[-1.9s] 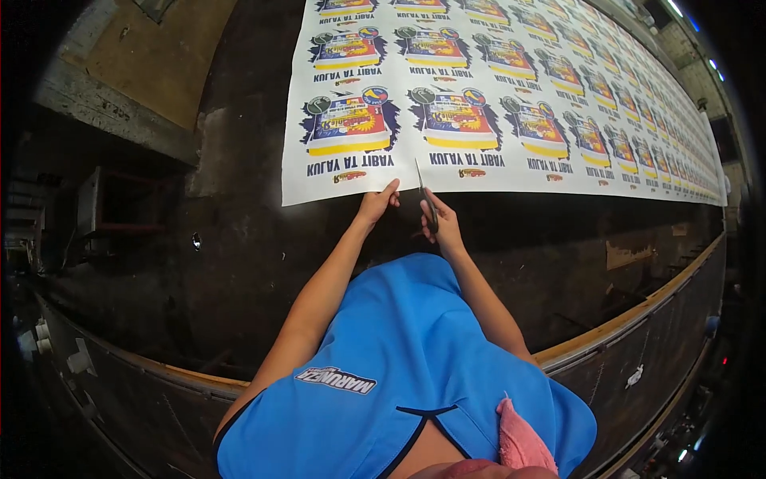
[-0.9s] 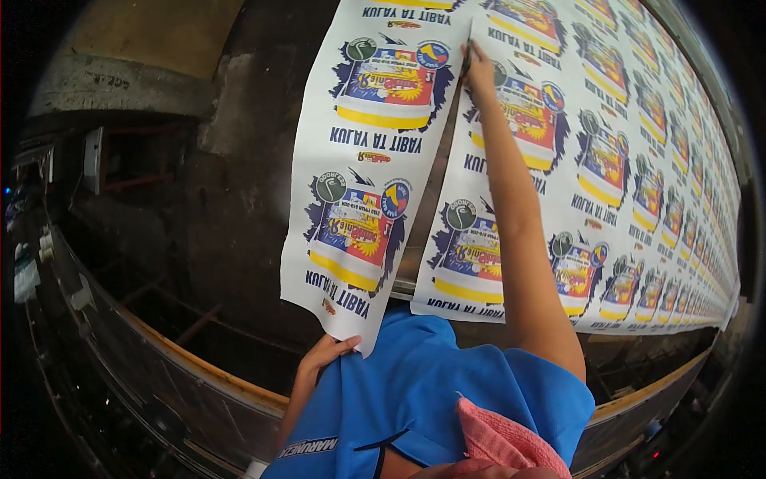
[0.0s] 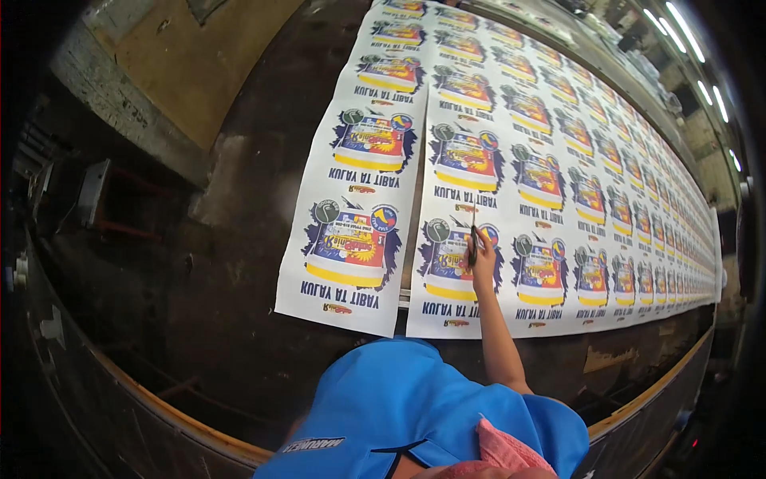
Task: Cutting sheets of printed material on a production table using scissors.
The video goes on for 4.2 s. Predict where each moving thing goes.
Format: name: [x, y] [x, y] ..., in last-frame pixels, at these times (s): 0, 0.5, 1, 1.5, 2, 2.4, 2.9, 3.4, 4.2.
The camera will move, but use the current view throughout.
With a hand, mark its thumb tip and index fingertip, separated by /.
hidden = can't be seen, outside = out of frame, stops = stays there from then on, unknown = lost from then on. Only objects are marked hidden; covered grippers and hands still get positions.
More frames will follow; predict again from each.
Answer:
black-handled scissors: [473, 237] [458, 369] [475, 370] [489, 365] [499, 361] [510, 309] [516, 225] [506, 136] [482, 239]
left hand: [440, 394]/[441, 392] [310, 311]/[319, 313] [383, 319]/[391, 313] [461, 325]/[458, 321] [465, 331]/[463, 326] [466, 335]/[463, 333] [462, 345]/[459, 346] [461, 351]/[455, 351] [459, 347]/[454, 342]
right hand: [471, 242]/[474, 230] [453, 376]/[462, 361] [471, 378]/[480, 360] [490, 369]/[483, 358] [496, 366]/[499, 351] [512, 307]/[510, 295] [518, 221]/[514, 215] [507, 130]/[504, 128] [490, 243]/[481, 232]

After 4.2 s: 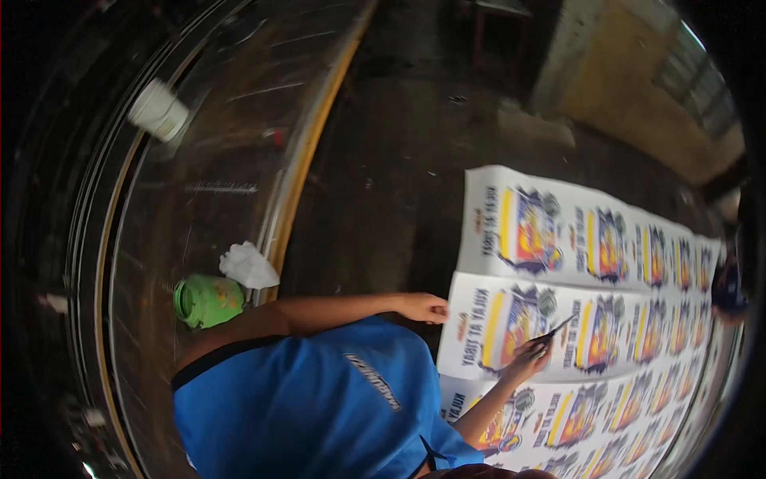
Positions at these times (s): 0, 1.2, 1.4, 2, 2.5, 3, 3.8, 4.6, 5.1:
black-handled scissors: [546, 339] [275, 188] [274, 166] [330, 182] [377, 335] [376, 444] [415, 466] [537, 456] [595, 442]
printed paper strip: hidden hidden hidden hidden hidden [536, 431] [537, 433] [548, 433] [549, 423]
left hand: [446, 322]/[447, 320] [278, 188]/[283, 185] [276, 166]/[282, 162] [329, 172]/[340, 173] [394, 299]/[402, 305] [422, 392]/[424, 392] [437, 425]/[432, 420] [428, 418]/[432, 409] [422, 408]/[414, 408]
right hand: [544, 346]/[551, 337] [284, 202]/[279, 179] [286, 174]/[277, 153] [335, 207]/[341, 184] [365, 349]/[382, 342] [372, 448]/[375, 436] [415, 466]/[421, 460] [543, 456]/[544, 451] [602, 442]/[599, 439]

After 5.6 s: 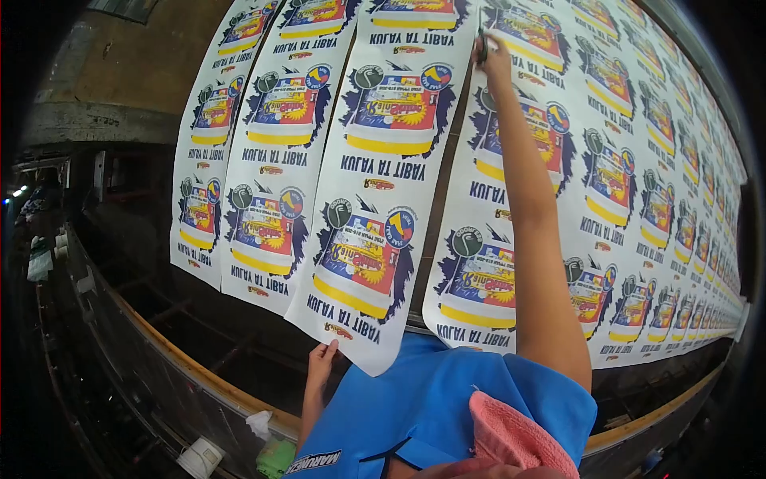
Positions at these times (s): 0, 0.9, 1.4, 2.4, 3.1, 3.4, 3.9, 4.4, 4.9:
black-handled scissors: [481, 43] [511, 388] [510, 378] [562, 246] [586, 97] [592, 150] [609, 325] [571, 399] [581, 388]
printed paper strip: hidden [511, 236] [509, 242] [523, 231] [512, 211] [508, 212] [513, 220] stops
left hand: [335, 341]/[341, 346] [430, 349]/[436, 336] [476, 348]/[473, 346] [461, 366]/[459, 366] [452, 369]/[451, 377] [452, 367]/[450, 379] [496, 360]/[500, 346] [537, 362]/[537, 354] [552, 360]/[548, 361]
right hand: [477, 42]/[481, 35] [510, 398]/[513, 382] [508, 385]/[511, 366] [565, 247]/[563, 230] [589, 94]/[585, 85] [598, 153]/[595, 138] [608, 329]/[611, 314] [572, 404]/[571, 391] [581, 393]/[585, 375]

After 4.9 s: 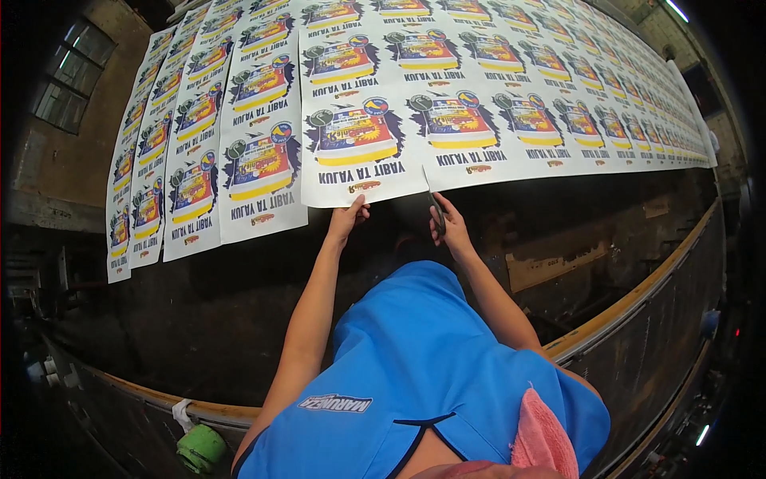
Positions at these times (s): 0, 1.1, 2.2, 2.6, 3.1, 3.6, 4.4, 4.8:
black-handled scissors: [436, 208] [387, 67] [484, 102] [538, 191] [530, 191] [518, 168] [463, 63] [443, 24]
left hand: [362, 195]/[366, 204] [355, 214]/[359, 219] [382, 196]/[388, 206] [457, 204]/[457, 208] [481, 175]/[480, 184] [479, 182]/[480, 194] [480, 189]/[481, 196] [477, 191]/[476, 196]
right hand: [433, 208]/[432, 196] [386, 59]/[385, 57] [484, 101]/[480, 96] [539, 195]/[533, 185] [537, 196]/[526, 189] [520, 170]/[513, 162] [463, 60]/[458, 55] [445, 16]/[440, 17]

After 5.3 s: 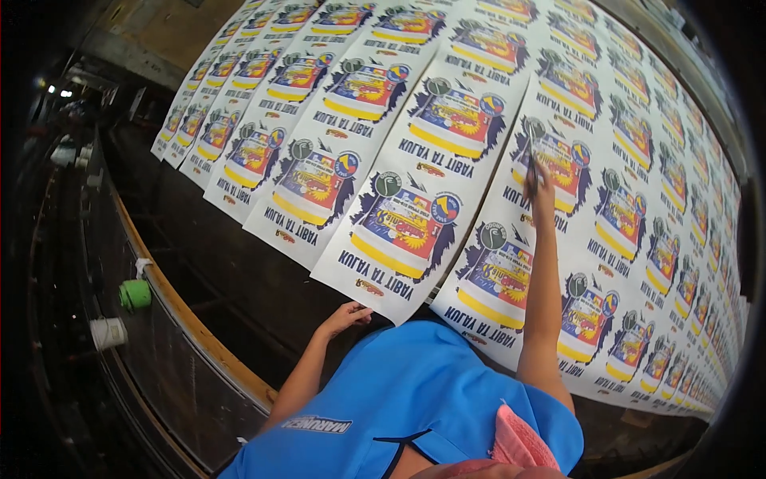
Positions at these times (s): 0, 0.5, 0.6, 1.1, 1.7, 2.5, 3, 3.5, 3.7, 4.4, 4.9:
black-handled scissors: [531, 171] [555, 318] [542, 345] [503, 392] [534, 337] [589, 186] [614, 130] [611, 262] [619, 321] [574, 406] [585, 379]
left hand: [369, 309]/[371, 310] [429, 333]/[433, 328] [439, 330]/[445, 327] [476, 340]/[475, 340] [465, 345]/[463, 345] [455, 355]/[454, 356] [450, 355]/[448, 367] [470, 340]/[470, 349] [510, 353]/[511, 353] [566, 381]/[559, 384] [558, 385]/[552, 389]
right hand: [535, 176]/[535, 161] [555, 324]/[562, 309] [542, 353]/[549, 336] [505, 403]/[509, 386] [535, 341]/[541, 325] [592, 185]/[592, 175] [609, 128]/[610, 121] [613, 267]/[614, 254] [618, 329]/[622, 312] [575, 416]/[571, 404] [585, 383]/[590, 368]

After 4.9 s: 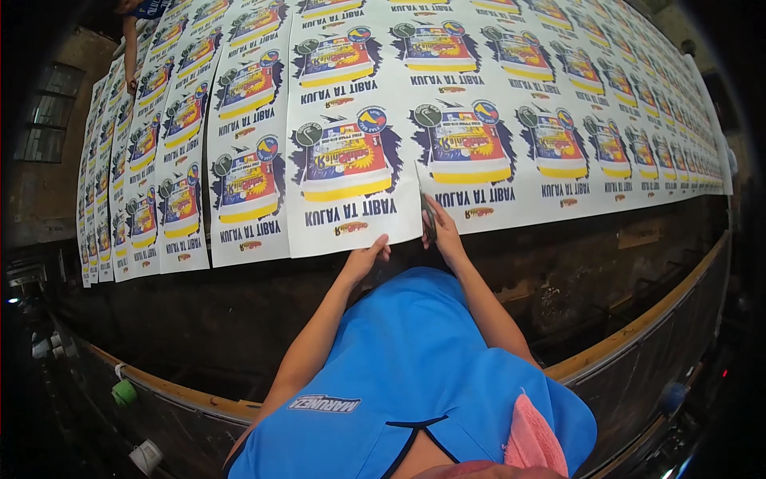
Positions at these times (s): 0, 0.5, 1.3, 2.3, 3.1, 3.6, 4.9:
black-handled scissors: [426, 211] [403, 105] outside [540, 226] [537, 219] [512, 119] [502, 33]
left hand: [385, 237]/[387, 246] [372, 247]/[374, 250] [369, 251]/[372, 260] [441, 232]/[441, 231] [489, 215]/[487, 210] [480, 227]/[479, 233] [484, 223]/[478, 243]
right hand: [424, 213]/[425, 196] [402, 105]/[403, 96] outside [548, 233]/[539, 220] [537, 221]/[532, 205] [511, 115]/[506, 106] [504, 31]/[497, 23]

